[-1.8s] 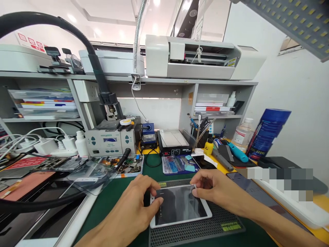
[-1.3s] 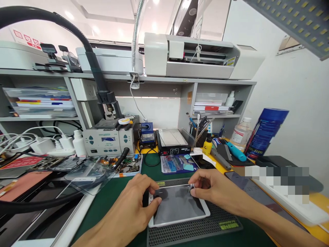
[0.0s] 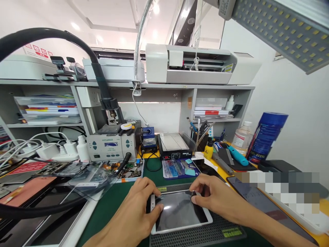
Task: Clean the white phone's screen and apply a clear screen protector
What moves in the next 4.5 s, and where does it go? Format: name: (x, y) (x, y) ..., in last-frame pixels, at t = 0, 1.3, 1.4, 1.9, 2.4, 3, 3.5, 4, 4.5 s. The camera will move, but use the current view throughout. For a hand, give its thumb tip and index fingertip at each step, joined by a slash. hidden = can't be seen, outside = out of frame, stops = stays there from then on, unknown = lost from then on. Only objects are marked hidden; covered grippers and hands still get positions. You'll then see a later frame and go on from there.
left hand: (160, 201)/(160, 199) (159, 203)/(159, 200) (159, 203)/(159, 200) (157, 200)/(159, 202) (144, 196)/(160, 193) (144, 200)/(161, 198) (145, 202)/(163, 200) (145, 201)/(161, 203) (143, 199)/(160, 199)
right hand: (194, 197)/(192, 194) (194, 198)/(193, 193) (194, 198)/(192, 192) (196, 181)/(195, 185) (200, 179)/(195, 181) (205, 190)/(192, 196) (207, 192)/(194, 198) (210, 192)/(198, 202) (211, 187)/(193, 188)

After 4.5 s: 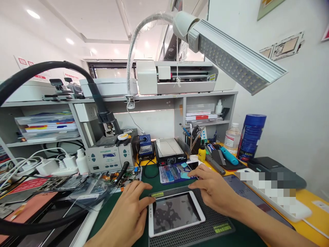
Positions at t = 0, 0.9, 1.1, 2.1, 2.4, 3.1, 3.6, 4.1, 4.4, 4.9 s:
left hand: (141, 205)/(157, 204) (141, 207)/(160, 205) (141, 206)/(160, 207) (146, 219)/(165, 208) (150, 246)/(177, 227) (149, 222)/(167, 202) (152, 226)/(171, 201) (148, 232)/(171, 210) (144, 213)/(161, 194) (145, 221)/(167, 202)
right hand: (203, 187)/(187, 191) (200, 194)/(184, 198) (200, 194)/(184, 198) (194, 199)/(176, 197) (191, 225)/(173, 218) (189, 207)/(173, 200) (189, 195)/(176, 189) (188, 196)/(176, 194) (189, 194)/(177, 190) (189, 194)/(181, 196)

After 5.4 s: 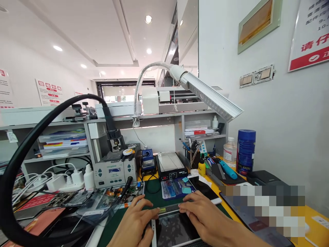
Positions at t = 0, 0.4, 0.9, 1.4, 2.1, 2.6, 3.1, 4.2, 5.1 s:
left hand: (146, 228)/(163, 217) (151, 227)/(165, 225) (150, 238)/(168, 230) (150, 239)/(168, 225) outside/(183, 234) outside/(210, 239) (182, 240)/(196, 227) (189, 228)/(194, 212) (151, 223)/(170, 217)
right hand: (191, 214)/(179, 215) (187, 220)/(181, 223) (186, 216)/(187, 230) unknown

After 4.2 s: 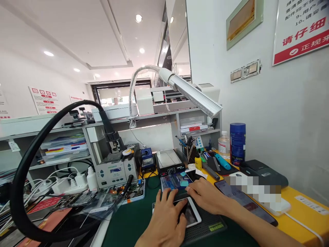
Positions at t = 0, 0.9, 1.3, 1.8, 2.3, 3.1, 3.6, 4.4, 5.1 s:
left hand: (185, 214)/(190, 201) (152, 213)/(168, 207) (146, 213)/(162, 209) (145, 215)/(158, 214) (147, 218)/(159, 211) (145, 228)/(160, 224) (142, 243)/(162, 239) outside/(191, 227) outside/(195, 228)

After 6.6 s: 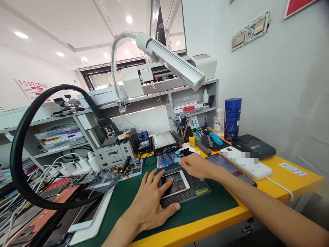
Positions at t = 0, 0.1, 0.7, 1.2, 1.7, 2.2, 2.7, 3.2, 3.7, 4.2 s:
small white cleaning cloth: (186, 145) (186, 145) (186, 145) (186, 145) (186, 145) (186, 145) (186, 145) (186, 145) (187, 149) (179, 183)
left hand: (177, 207)/(174, 179) (179, 214)/(176, 184) (187, 222)/(184, 184) (194, 214)/(190, 178) (197, 194)/(186, 166) (185, 181)/(176, 167) (163, 194)/(156, 177) (143, 179)/(141, 192) (143, 160)/(137, 176) (139, 164)/(139, 178)
right hand: (180, 161)/(188, 170) (180, 161)/(188, 170) (180, 160)/(188, 170) (181, 160)/(189, 170) (181, 160)/(187, 170) (186, 145)/(183, 154) (197, 141)/(195, 142) (193, 152)/(194, 153) (188, 146)/(189, 149) (180, 198)/(176, 190)

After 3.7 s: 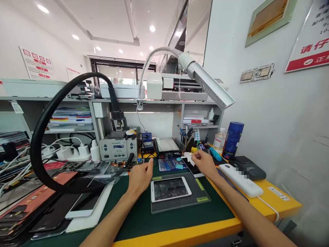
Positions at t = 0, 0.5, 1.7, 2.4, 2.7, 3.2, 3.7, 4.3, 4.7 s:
small white cleaning cloth: (189, 157) (181, 188) (153, 184) (149, 196) (151, 184) (174, 179) (185, 184) (187, 193) (176, 195)
left hand: (152, 159)/(145, 173) (147, 162)/(144, 176) (147, 164)/(145, 177) (148, 165)/(145, 177) (146, 164)/(144, 177) (146, 164)/(142, 178) stops
right hand: (193, 155)/(193, 158) (186, 200)/(180, 193) (148, 200)/(150, 183) (145, 218)/(145, 197) (144, 200)/(147, 184) (170, 190)/(171, 178) (183, 200)/(181, 184) (183, 214)/(181, 192) (170, 220)/(168, 196)

